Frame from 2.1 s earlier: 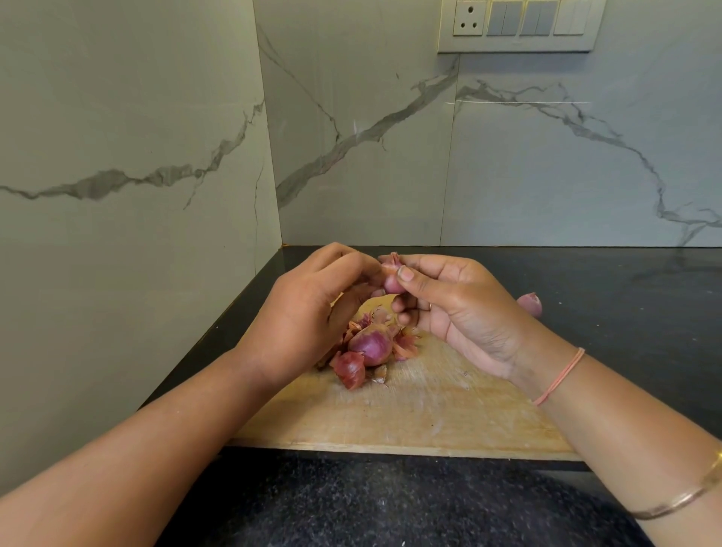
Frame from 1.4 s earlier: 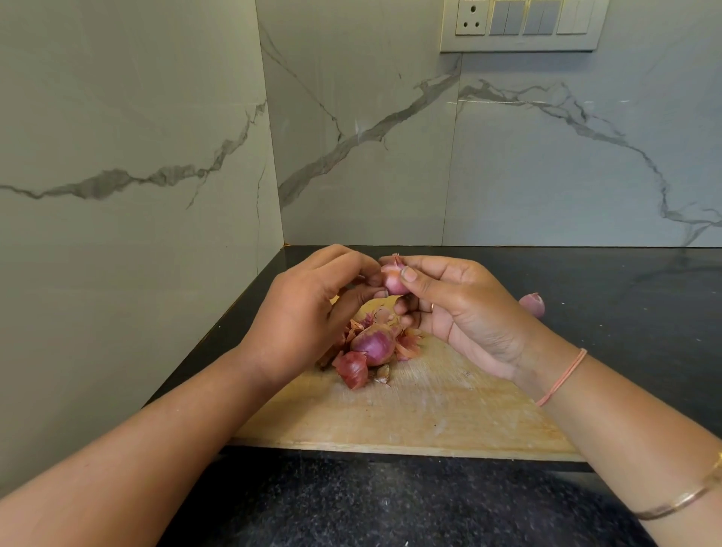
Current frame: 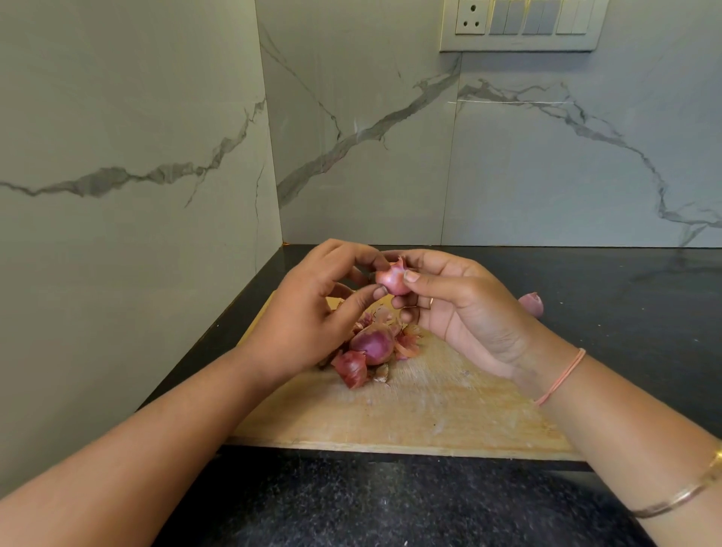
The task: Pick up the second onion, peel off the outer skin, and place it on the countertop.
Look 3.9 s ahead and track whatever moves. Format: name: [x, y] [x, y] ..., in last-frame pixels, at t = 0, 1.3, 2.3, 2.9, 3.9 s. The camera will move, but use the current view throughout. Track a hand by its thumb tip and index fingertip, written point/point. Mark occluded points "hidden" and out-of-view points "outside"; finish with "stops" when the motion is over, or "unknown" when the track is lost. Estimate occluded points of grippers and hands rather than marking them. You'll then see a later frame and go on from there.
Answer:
left hand: [386, 287]/[394, 265] [380, 284]/[386, 274] [357, 284]/[370, 277] [382, 288]/[377, 289] [372, 287]/[375, 295]
right hand: [395, 280]/[376, 267] [397, 276]/[380, 277] [397, 275]/[382, 259] [379, 316]/[375, 277] [378, 309]/[373, 271]

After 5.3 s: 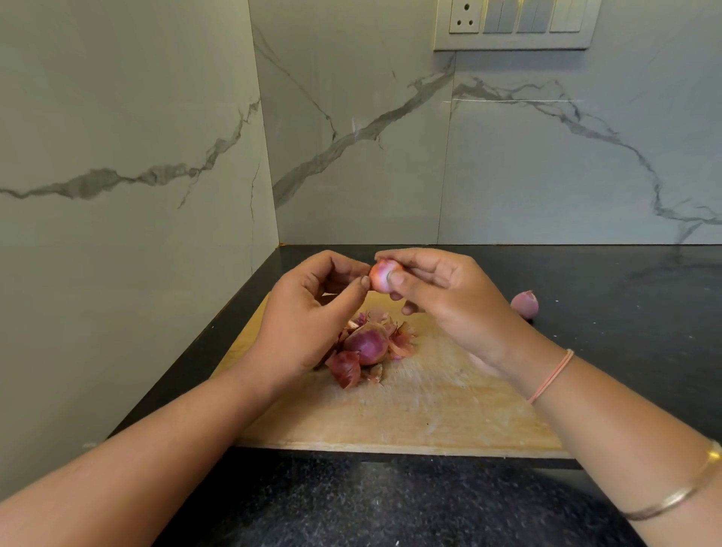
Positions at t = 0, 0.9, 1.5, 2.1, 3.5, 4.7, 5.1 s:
small red onion: [386, 275] [387, 279] [386, 284] [387, 276] [376, 287] stops
left hand: [372, 280]/[374, 275] [381, 293]/[382, 271] [382, 298]/[388, 272] [381, 291]/[387, 267] [357, 281]/[361, 283] [375, 285]/[371, 281] [351, 281]/[367, 283]
right hand: [386, 276]/[372, 257] [392, 268]/[372, 283] [390, 268]/[372, 283] [393, 261]/[376, 288] [369, 299]/[363, 269] [378, 301]/[369, 266] [374, 302]/[364, 268]

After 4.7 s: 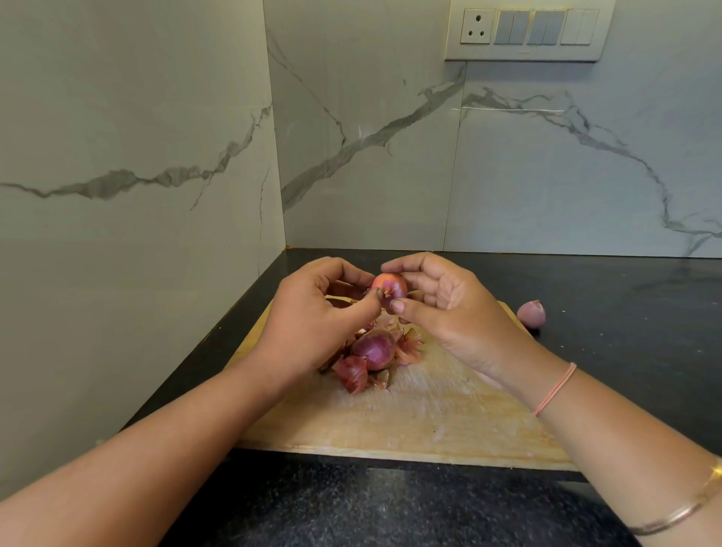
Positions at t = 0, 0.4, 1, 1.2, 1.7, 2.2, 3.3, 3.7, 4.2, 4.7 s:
small red onion: [389, 289] [386, 291] [392, 286] [392, 290] [385, 289] [392, 288] [405, 272] [392, 279] stops
left hand: [385, 291]/[380, 287] [360, 287]/[376, 289] [377, 290]/[379, 286] [374, 293]/[376, 292] [344, 273]/[351, 275] [379, 286]/[376, 283] [378, 283]/[379, 267] [394, 289]/[387, 265] [390, 288]/[389, 269] [386, 283]/[383, 274]
right hand: [386, 307]/[378, 272] [383, 308]/[374, 274] [383, 309]/[387, 273] [378, 314]/[387, 277] [380, 310]/[381, 273] [383, 309]/[387, 273] [410, 276]/[398, 255] [408, 269]/[390, 275] [408, 273]/[390, 279] [407, 272]/[387, 283]

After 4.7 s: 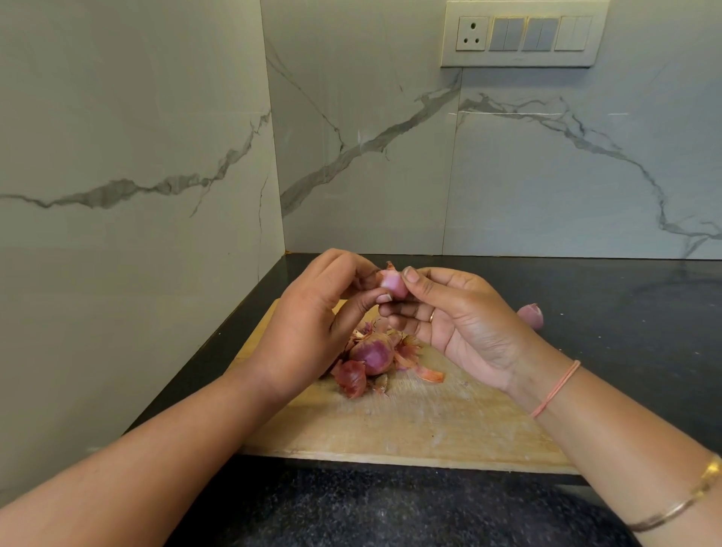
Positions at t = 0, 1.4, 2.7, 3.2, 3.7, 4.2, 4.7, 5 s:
small red onion: [394, 284] [391, 289] [399, 287] [392, 294] [387, 297] stops
left hand: [384, 288]/[380, 280] [385, 297]/[384, 283] [362, 298]/[384, 293] [374, 293]/[382, 288] [374, 299]/[373, 284] [369, 301]/[374, 289] [371, 296]/[375, 286] [364, 300]/[372, 289]
right hand: [405, 277]/[385, 288] [395, 292]/[379, 287] [399, 295]/[389, 269] [389, 314]/[388, 278] [386, 322]/[382, 281] [383, 323]/[379, 285] [379, 315]/[380, 281] [376, 320]/[376, 286]

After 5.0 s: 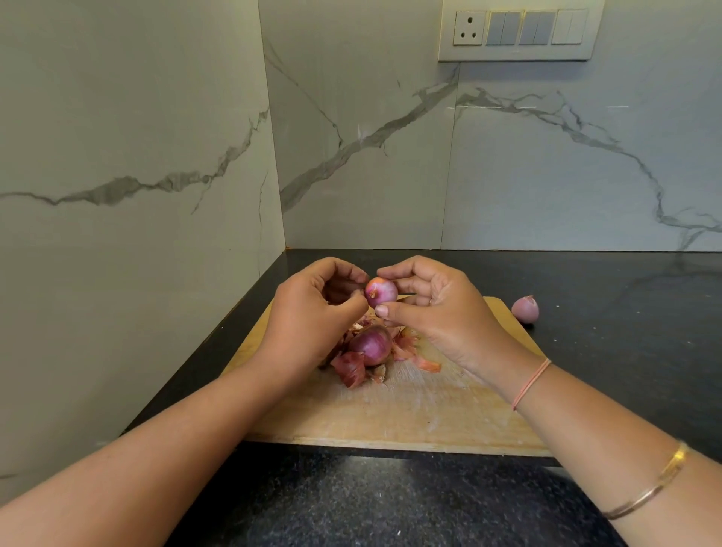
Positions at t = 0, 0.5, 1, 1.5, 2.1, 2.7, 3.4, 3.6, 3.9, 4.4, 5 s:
small red onion: [381, 292] [383, 288] [395, 282] [399, 287] [398, 287] [397, 287] [396, 291] [398, 290] [396, 292] [386, 287] [385, 293]
left hand: [362, 293]/[370, 282] [359, 293]/[347, 281] [366, 286]/[370, 273] [388, 298]/[391, 285] [387, 300]/[387, 294] [392, 300]/[385, 288] [395, 304]/[399, 276] [389, 300]/[389, 289] [390, 302]/[397, 278] [381, 289]/[373, 282] [344, 272]/[347, 277]
right hand: [373, 312]/[374, 279] [379, 297]/[371, 272] [393, 281]/[377, 266] [394, 276]/[385, 290] [395, 271]/[388, 302] [394, 270]/[378, 298] [393, 273]/[378, 304] [393, 270]/[384, 301] [395, 271]/[377, 301] [385, 290]/[373, 272] [383, 295]/[366, 278]

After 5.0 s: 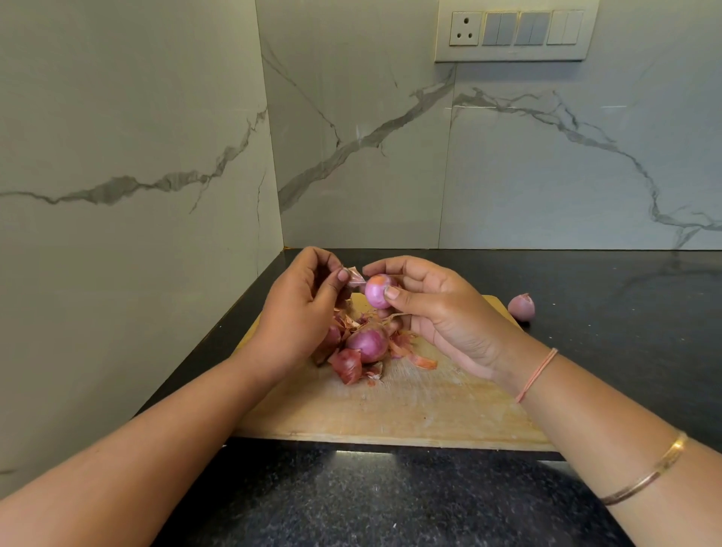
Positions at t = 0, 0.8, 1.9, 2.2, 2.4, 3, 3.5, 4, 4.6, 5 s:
left hand: [341, 270]/[344, 275] [384, 302]/[388, 278] [382, 289]/[366, 280] [367, 285]/[365, 288] [362, 282]/[363, 289] [346, 284]/[363, 283] [368, 289]/[379, 282] [363, 294]/[373, 291] [357, 286]/[366, 285] [356, 286]/[366, 285]
right hand: [380, 293]/[363, 276] [390, 274]/[375, 284] [383, 283]/[376, 266] [374, 299]/[376, 271] [378, 294]/[378, 272] [383, 302]/[374, 266] [366, 317]/[379, 283] [359, 322]/[377, 291] [373, 294]/[368, 276] [378, 296]/[368, 278]

